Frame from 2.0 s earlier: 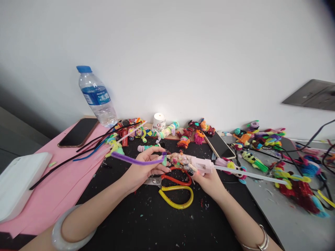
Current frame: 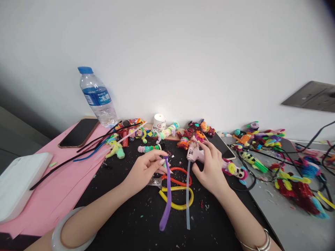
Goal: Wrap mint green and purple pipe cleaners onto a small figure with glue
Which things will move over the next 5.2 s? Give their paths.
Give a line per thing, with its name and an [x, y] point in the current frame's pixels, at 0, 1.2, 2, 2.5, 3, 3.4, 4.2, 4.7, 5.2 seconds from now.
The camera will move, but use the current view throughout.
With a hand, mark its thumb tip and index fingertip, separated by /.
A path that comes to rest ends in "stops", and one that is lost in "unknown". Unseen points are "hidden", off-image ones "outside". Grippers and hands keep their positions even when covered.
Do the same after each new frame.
small mint green figure with purple pipe cleaner: [166, 161] [172, 172] stops
left hand: [166, 160]/[168, 157] [172, 170]/[174, 169] [172, 170]/[174, 168] [176, 178]/[176, 170] [174, 175]/[177, 167] [175, 174]/[177, 165] [175, 175]/[178, 168] [172, 173]/[176, 168] [171, 171]/[177, 168]
right hand: [197, 162]/[198, 144] [185, 169]/[184, 177] [183, 171]/[181, 175] [182, 174]/[179, 177] [183, 172]/[180, 176] [182, 171]/[180, 175] [182, 171]/[179, 175] [181, 172]/[179, 177] [178, 181]/[173, 185]

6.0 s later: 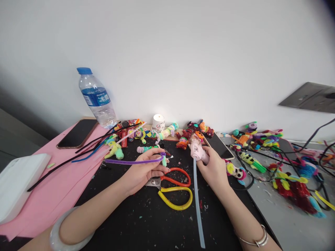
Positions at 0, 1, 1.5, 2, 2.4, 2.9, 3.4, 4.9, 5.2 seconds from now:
pink hot glue gun: [197, 151] [195, 165] [194, 166] [195, 165] [195, 161] [194, 152] stops
small mint green figure with purple pipe cleaner: [163, 158] [163, 159] [163, 159] [162, 158] [161, 156] [162, 157] [170, 171] stops
left hand: [163, 158]/[164, 152] [163, 160]/[165, 153] [163, 160]/[165, 152] [163, 159]/[164, 151] [161, 157]/[162, 149] [163, 158]/[164, 152] [168, 169]/[177, 166] [172, 173]/[173, 164] [171, 174]/[173, 166]
right hand: [200, 158]/[200, 149] [187, 172]/[186, 173] [187, 172]/[186, 172] [187, 171]/[185, 170] [189, 165]/[187, 163] [200, 160]/[201, 146] [174, 184]/[168, 182] [182, 172]/[181, 176] [182, 173]/[181, 178]

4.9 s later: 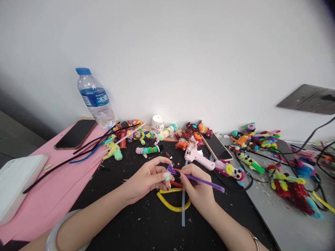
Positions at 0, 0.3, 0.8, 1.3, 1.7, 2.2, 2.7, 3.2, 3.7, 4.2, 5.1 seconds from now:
pink hot glue gun: [195, 155] [195, 155] [195, 155] [195, 155] [195, 155] [195, 155] [195, 155] [195, 155] [194, 154] [201, 157] [191, 166]
small mint green figure with purple pipe cleaner: [170, 172] [169, 173] [171, 172] [171, 174] [170, 173] [171, 173] [171, 173] [170, 173] [159, 157] [159, 156] [162, 159]
left hand: [171, 174]/[171, 165] [170, 175]/[172, 167] [171, 174]/[173, 167] [174, 176]/[174, 169] [174, 176]/[172, 169] [173, 177]/[172, 169] [171, 172]/[173, 169] [165, 171]/[171, 169] [159, 155]/[161, 150] [160, 157]/[161, 150] [162, 160]/[163, 152]
right hand: [181, 173]/[179, 178] [181, 174]/[179, 179] [181, 173]/[180, 178] [180, 173]/[179, 179] [179, 174]/[178, 180] [179, 174]/[178, 181] [180, 173]/[179, 179] [175, 182]/[171, 184] [200, 163]/[200, 150] [195, 164]/[192, 156] [185, 173]/[182, 169]

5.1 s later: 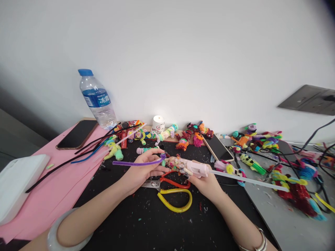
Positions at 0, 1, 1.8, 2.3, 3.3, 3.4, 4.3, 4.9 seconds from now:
pink hot glue gun: [192, 167] [193, 166] [197, 151] [196, 154] stops
small mint green figure with purple pipe cleaner: [162, 160] [162, 159] [161, 157] [169, 168] [170, 172] stops
left hand: [163, 160]/[164, 153] [163, 159]/[163, 152] [161, 157]/[162, 150] [169, 169]/[172, 163] [169, 175]/[170, 167] [171, 175]/[171, 167] [173, 175]/[170, 166] [174, 175]/[172, 167]
right hand: [186, 174]/[182, 170] [187, 172]/[183, 169] [197, 159]/[198, 148] [170, 191]/[165, 176] [179, 176]/[178, 180] [180, 175]/[179, 179] stops

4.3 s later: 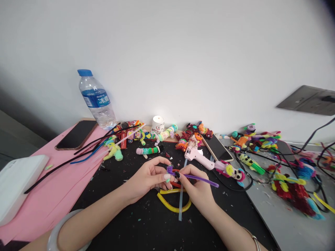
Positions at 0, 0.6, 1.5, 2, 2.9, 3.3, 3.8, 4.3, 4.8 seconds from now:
pink hot glue gun: [195, 154] [195, 154] [195, 154] [195, 154] [195, 154] [196, 151] [194, 164] stops
small mint green figure with purple pipe cleaner: [170, 173] [170, 172] [171, 172] [170, 172] [163, 161] stops
left hand: [172, 175]/[170, 166] [173, 175]/[171, 167] [173, 175]/[172, 168] [167, 173]/[172, 168] [164, 161]/[164, 154] [163, 162]/[162, 153] [162, 161]/[163, 152] [163, 163]/[163, 154] [164, 164]/[163, 154]
right hand: [179, 173]/[180, 180] [180, 173]/[179, 178] [180, 172]/[179, 178] [178, 178]/[178, 185] [199, 162]/[199, 150] [197, 159]/[198, 148] [188, 170]/[182, 163] [187, 172]/[182, 169] [187, 172]/[182, 170]

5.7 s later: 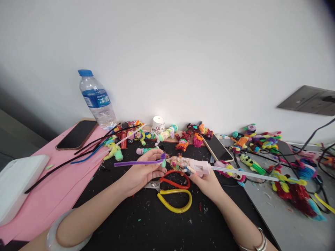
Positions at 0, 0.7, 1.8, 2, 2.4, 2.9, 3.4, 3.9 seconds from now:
pink hot glue gun: [194, 166] [196, 151] stops
small mint green figure with purple pipe cleaner: [163, 160] [158, 153] [168, 170] [167, 171] [166, 171] [167, 169] stops
left hand: [163, 163]/[163, 153] [159, 156]/[157, 148] [167, 177]/[174, 168] [166, 175]/[172, 169] [163, 172]/[171, 168] [168, 174]/[168, 165] [171, 175]/[169, 163] [172, 176]/[172, 165]
right hand: [189, 173]/[182, 168] [194, 160]/[196, 148] [171, 186]/[166, 185] [170, 188]/[165, 186] [170, 187]/[165, 185] [177, 179]/[172, 179] [180, 173]/[179, 179] [180, 172]/[179, 178]

